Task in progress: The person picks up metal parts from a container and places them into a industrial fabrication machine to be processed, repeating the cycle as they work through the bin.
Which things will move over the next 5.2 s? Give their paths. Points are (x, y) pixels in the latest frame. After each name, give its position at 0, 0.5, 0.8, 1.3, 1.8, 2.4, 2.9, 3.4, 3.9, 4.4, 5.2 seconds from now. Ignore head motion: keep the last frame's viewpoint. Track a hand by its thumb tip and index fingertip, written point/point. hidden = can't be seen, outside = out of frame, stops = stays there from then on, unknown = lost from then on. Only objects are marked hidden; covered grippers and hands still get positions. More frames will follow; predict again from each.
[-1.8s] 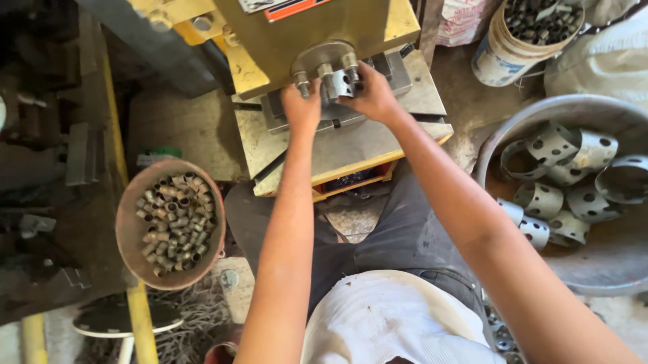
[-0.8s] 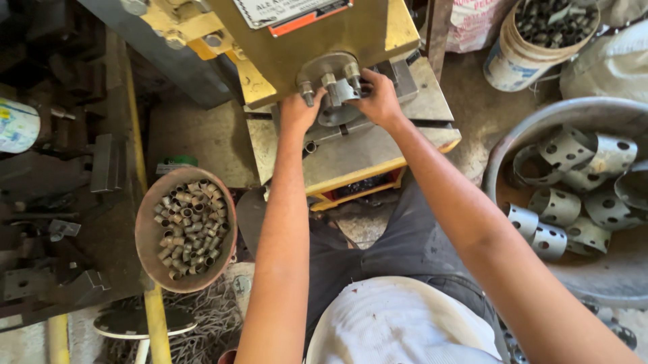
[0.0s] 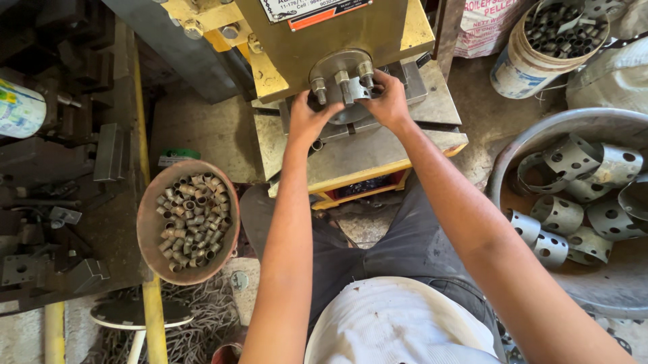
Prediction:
perforated metal cylinder: (351, 98) (351, 98) (352, 100) (352, 101) (350, 172) (368, 153) (352, 108) (354, 101) (355, 99) (354, 102) (350, 101)
small metal bushing: hidden hidden hidden hidden hidden hidden (236, 199) (317, 101) hidden hidden hidden
left hand: (343, 106)/(318, 86) (342, 113)/(315, 90) (341, 114)/(322, 92) (336, 115)/(320, 94) (287, 188)/(283, 174) (226, 221)/(219, 206) (245, 197)/(237, 190) (336, 94)/(323, 91) (337, 89)/(326, 85) (338, 92)/(330, 87) (333, 90)/(325, 88)
right hand: (355, 98)/(359, 78) (356, 99)/(360, 78) (357, 98)/(363, 87) (357, 104)/(368, 74) (360, 188)/(370, 155) (377, 170)/(388, 135) (364, 116)/(373, 88) (361, 105)/(373, 77) (361, 107)/(370, 76) stops

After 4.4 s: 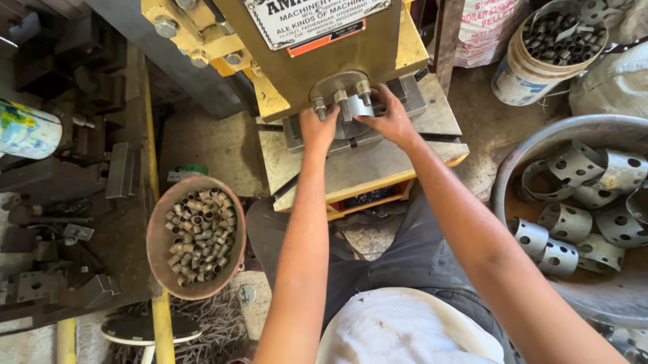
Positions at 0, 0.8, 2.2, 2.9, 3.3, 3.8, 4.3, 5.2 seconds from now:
perforated metal cylinder: (353, 114) (350, 114) (351, 112) (351, 113) (351, 114) (351, 115) (362, 117) (362, 173)
left hand: (338, 105)/(330, 101) (333, 103)/(325, 102) (339, 105)/(330, 102) (338, 126)/(317, 100) (339, 127)/(317, 100) (338, 127)/(322, 106) (345, 128)/(326, 103) (227, 231)/(221, 229)
right hand: (358, 118)/(368, 88) (356, 116)/(366, 86) (358, 113)/(369, 95) (361, 113)/(367, 95) (361, 114)/(366, 96) (362, 114)/(367, 99) (372, 118)/(374, 97) (369, 188)/(383, 155)

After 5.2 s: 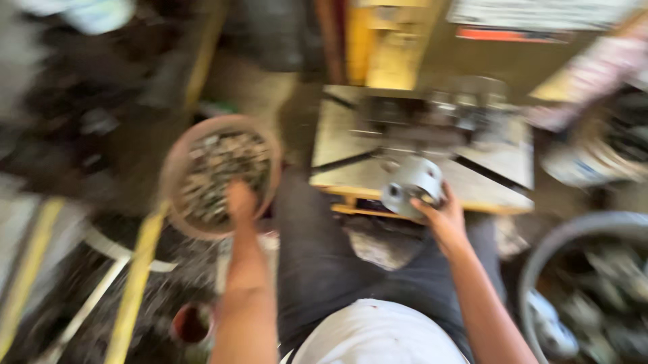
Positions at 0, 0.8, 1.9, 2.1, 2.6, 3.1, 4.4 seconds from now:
perforated metal cylinder: (412, 187) (430, 125) (432, 119) (433, 118) (438, 118) (433, 122) (406, 177)
left hand: (248, 187)/(243, 183) (406, 120)/(398, 105) (428, 106)/(411, 102) (429, 106)/(413, 104) (419, 131)/(405, 91) (415, 128)/(401, 97) (233, 212)/(229, 212)
right hand: (415, 204)/(438, 178) (431, 131)/(448, 119) (441, 125)/(455, 107) (441, 124)/(455, 107) (442, 123)/(454, 108) (442, 127)/(454, 118) (416, 200)/(433, 167)

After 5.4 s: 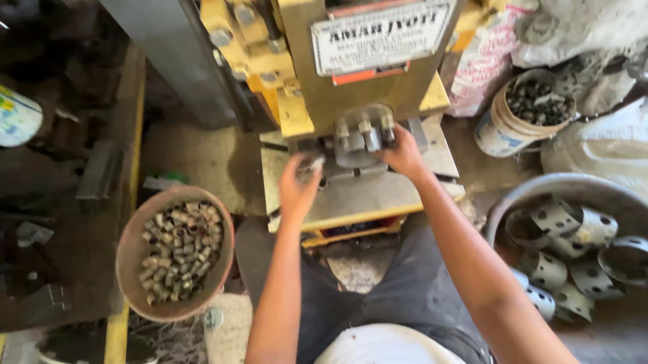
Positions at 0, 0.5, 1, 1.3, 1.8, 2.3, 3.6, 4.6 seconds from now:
small metal bushing: (310, 166) (330, 144) hidden hidden hidden hidden hidden hidden
left hand: (318, 173)/(308, 157) (347, 136)/(338, 135) (349, 132)/(340, 133) (348, 133)/(337, 133) (347, 134)/(337, 134) (343, 129)/(332, 129) (346, 152)/(323, 123) (342, 155)/(319, 128)

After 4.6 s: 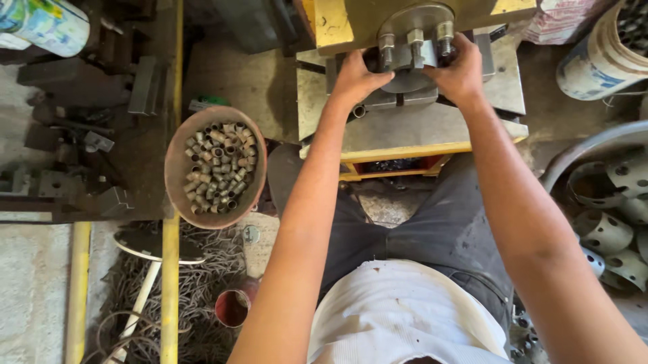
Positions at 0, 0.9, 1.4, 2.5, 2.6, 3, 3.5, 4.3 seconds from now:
perforated metal cylinder: (414, 64) (473, 174) (557, 234) hidden hidden hidden hidden hidden
perforated metal cylinder: (572, 237) (572, 237) (572, 237) (572, 237) (572, 237) (600, 250) (522, 232) (342, 192)
left hand: (392, 76)/(370, 40) (448, 167)/(451, 143) (521, 211)/(537, 195) (488, 208)/(502, 198) (484, 207)/(498, 198) (386, 185)/(391, 176) (436, 209)/(423, 155) (264, 185)/(260, 180)
right hand: (420, 66)/(433, 41) (485, 197)/(499, 165) (553, 262)/(571, 236) (603, 250)/(624, 250) (596, 242)/(620, 244) (573, 237)/(609, 237) (565, 181)/(585, 170) (360, 203)/(363, 151)

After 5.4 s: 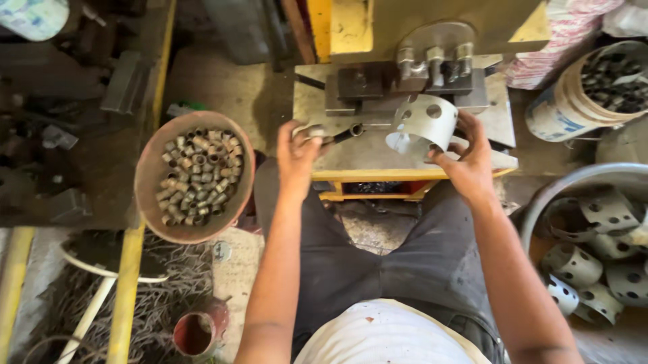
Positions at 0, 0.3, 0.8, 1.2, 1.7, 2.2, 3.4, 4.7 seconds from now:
perforated metal cylinder: (423, 126) (416, 104) (412, 90) (409, 88) (407, 84) (406, 84) (409, 86) (395, 130)
small metal bushing: (312, 133) (358, 103) (379, 77) hidden hidden hidden hidden hidden
left hand: (315, 140)/(303, 126) (367, 113)/(361, 102) (403, 72)/(389, 72) (404, 66)/(385, 72) (402, 65)/(378, 77) (405, 65)/(384, 73) (396, 98)/(380, 59) (231, 179)/(210, 173)
right hand: (432, 154)/(456, 111) (425, 131)/(450, 87) (420, 101)/(430, 75) (417, 97)/(431, 68) (422, 86)/(435, 67) (422, 86)/(435, 68) (417, 92)/(436, 66) (406, 151)/(424, 110)

